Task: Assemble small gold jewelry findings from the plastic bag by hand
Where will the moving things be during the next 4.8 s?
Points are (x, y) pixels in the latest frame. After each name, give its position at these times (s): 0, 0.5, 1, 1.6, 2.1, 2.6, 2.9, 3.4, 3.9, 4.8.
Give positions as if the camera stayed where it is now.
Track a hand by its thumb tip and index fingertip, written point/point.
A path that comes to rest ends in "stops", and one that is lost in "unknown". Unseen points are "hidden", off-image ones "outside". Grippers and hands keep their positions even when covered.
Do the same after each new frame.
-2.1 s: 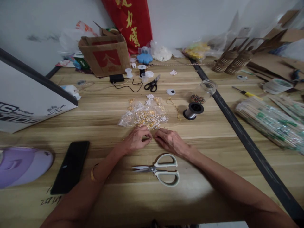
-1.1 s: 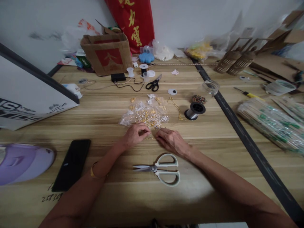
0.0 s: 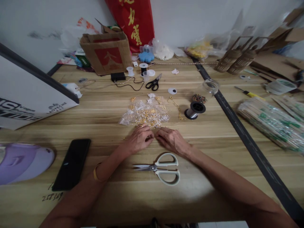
white-handled scissors: (159, 168) (159, 168) (159, 168) (159, 168) (159, 168) (159, 168) (157, 168) (186, 160) (172, 156) (168, 151)
right hand: (158, 137)/(158, 139) (158, 137)/(158, 139) (158, 137)/(157, 138) (159, 136)/(158, 138) (157, 138)/(156, 138) (163, 168)/(159, 162) (168, 176)/(153, 165) (186, 182)/(177, 157) (169, 171)/(166, 159) (165, 158)/(163, 154)

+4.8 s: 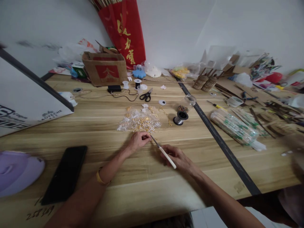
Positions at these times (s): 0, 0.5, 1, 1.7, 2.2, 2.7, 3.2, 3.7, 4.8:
white-handled scissors: (163, 151) (163, 151) (162, 152) (172, 158) (174, 162) stops
right hand: (161, 154)/(159, 154) (161, 154)/(158, 152) (161, 154)/(158, 152) (175, 164)/(170, 155) (175, 163)/(172, 160) (150, 141)/(150, 141) (150, 139)/(150, 140) (151, 137)/(151, 139) (153, 134)/(153, 137)

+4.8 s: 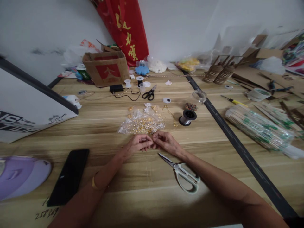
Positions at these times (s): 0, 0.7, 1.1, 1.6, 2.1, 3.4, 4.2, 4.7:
right hand: (152, 139)/(154, 141) (152, 140)/(153, 141) (152, 140)/(153, 142) (152, 140)/(153, 142) (153, 139)/(154, 141) (153, 137)/(155, 143) (153, 139)/(154, 143) (151, 146)/(152, 147)

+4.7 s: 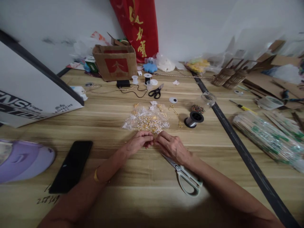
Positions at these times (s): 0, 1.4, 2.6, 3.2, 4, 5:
right hand: (156, 144)/(156, 145) (158, 141)/(158, 144) (158, 141)/(158, 143) (158, 137)/(159, 141) stops

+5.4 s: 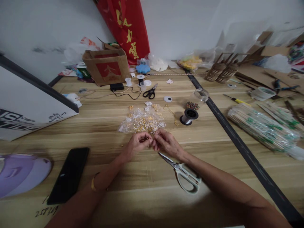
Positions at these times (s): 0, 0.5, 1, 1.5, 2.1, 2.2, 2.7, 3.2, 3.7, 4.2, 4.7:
left hand: (153, 140)/(151, 142) (151, 141)/(152, 141) (150, 140)/(153, 139) (152, 140)/(152, 141) (151, 141)/(153, 140) (152, 141)/(153, 141) (152, 141)/(152, 141) (151, 138)/(152, 136) (151, 136)/(149, 136) (153, 141)/(153, 140) (152, 143)/(152, 144)

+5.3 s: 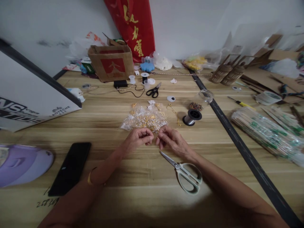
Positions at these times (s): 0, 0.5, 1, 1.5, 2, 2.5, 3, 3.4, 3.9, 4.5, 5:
left hand: (155, 139)/(153, 140) (155, 137)/(153, 140) (156, 139)/(155, 139) (156, 140)/(156, 139) (158, 142)/(158, 142) (157, 141)/(158, 143) (158, 142)/(157, 143) (158, 142)/(157, 141) (158, 140)/(156, 140) stops
right hand: (160, 134)/(159, 138) (159, 139)/(158, 142) (157, 143)/(155, 144) (158, 141)/(156, 143) (158, 139)/(158, 142) (158, 139)/(159, 141) (157, 138)/(160, 142) (158, 137)/(160, 141) (157, 137)/(159, 140) (156, 140)/(157, 135) (155, 139)/(156, 136)

